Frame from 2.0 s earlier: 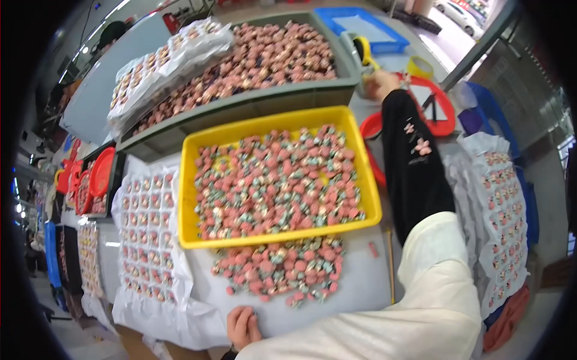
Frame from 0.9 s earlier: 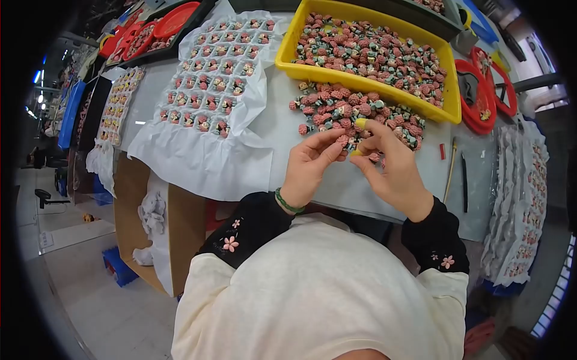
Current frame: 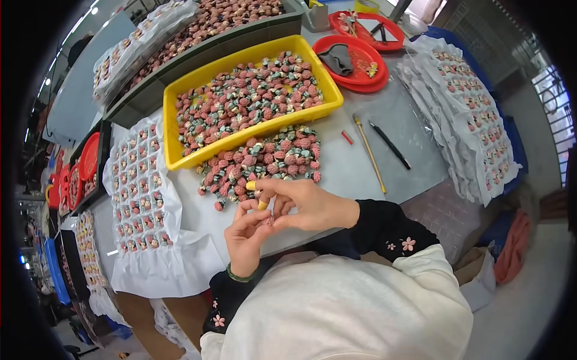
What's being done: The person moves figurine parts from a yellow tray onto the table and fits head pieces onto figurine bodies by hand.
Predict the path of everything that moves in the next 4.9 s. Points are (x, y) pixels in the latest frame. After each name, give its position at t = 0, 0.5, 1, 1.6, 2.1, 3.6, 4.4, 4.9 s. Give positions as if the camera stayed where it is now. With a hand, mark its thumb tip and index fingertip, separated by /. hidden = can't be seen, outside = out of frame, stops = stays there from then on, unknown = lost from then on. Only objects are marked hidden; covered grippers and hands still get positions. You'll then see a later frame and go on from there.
pink and teal figurine: hidden hidden hidden (250, 101) (222, 219) (223, 223) stops
left hand: (271, 227)/(269, 213) (271, 224)/(267, 202) (250, 226)/(247, 212) (236, 239)/(235, 228) (216, 224)/(219, 209) (209, 222)/(221, 210) (211, 225)/(216, 214) (218, 231)/(216, 217)
right hand: (277, 225)/(254, 186) (346, 77)/(357, 58) (308, 93)/(310, 81) (255, 108)/(247, 97) (232, 221)/(227, 205) (227, 222)/(217, 211) (230, 227)/(227, 215) (235, 229)/(228, 209)

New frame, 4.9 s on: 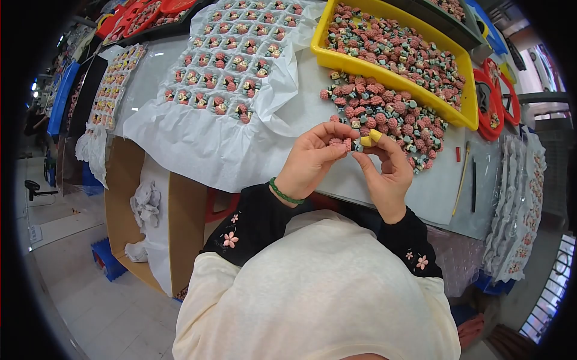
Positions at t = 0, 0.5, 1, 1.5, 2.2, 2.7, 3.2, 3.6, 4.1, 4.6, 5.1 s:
pink and teal figurine: (352, 145) (348, 149) (330, 143) (148, 115) (156, 116) (162, 116) stops
pink and teal figurine: (325, 94) (325, 94) (325, 94) (325, 94) (325, 94) (325, 95) (333, 136) (333, 142) (328, 141) (323, 139) (354, 148)
left hand: (345, 145)/(350, 130) (344, 147)/(349, 128) (325, 162)/(323, 122) (149, 117)/(141, 103) (172, 114)/(159, 106) (163, 115)/(145, 109) (321, 137)/(326, 125) (321, 140)/(330, 128) (315, 135)/(323, 120) (315, 134)/(324, 121) (356, 142)/(364, 133)
right hand: (357, 156)/(373, 133) (357, 153)/(356, 142) (334, 146)/(337, 139) (332, 148)/(328, 144) (337, 150)/(335, 144) (333, 102)/(325, 88) (324, 145)/(329, 115) (336, 153)/(349, 127) (350, 138)/(357, 120) (359, 134)/(361, 120) (469, 166)/(474, 156)

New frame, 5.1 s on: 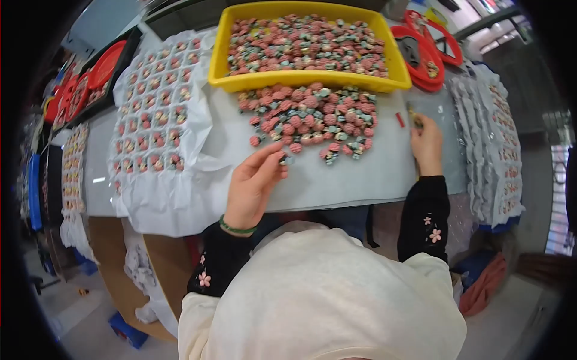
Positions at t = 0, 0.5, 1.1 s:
pink and teal figurine: (282, 158) (295, 162) (300, 169)
thin wooden-handled brush: (414, 139) (400, 164) (367, 135)
left hand: (270, 157)/(279, 144) (283, 159)/(294, 148) (288, 168)/(295, 154)
right hand: (417, 126)/(419, 114) (388, 126)/(375, 117) (330, 145)/(324, 147)

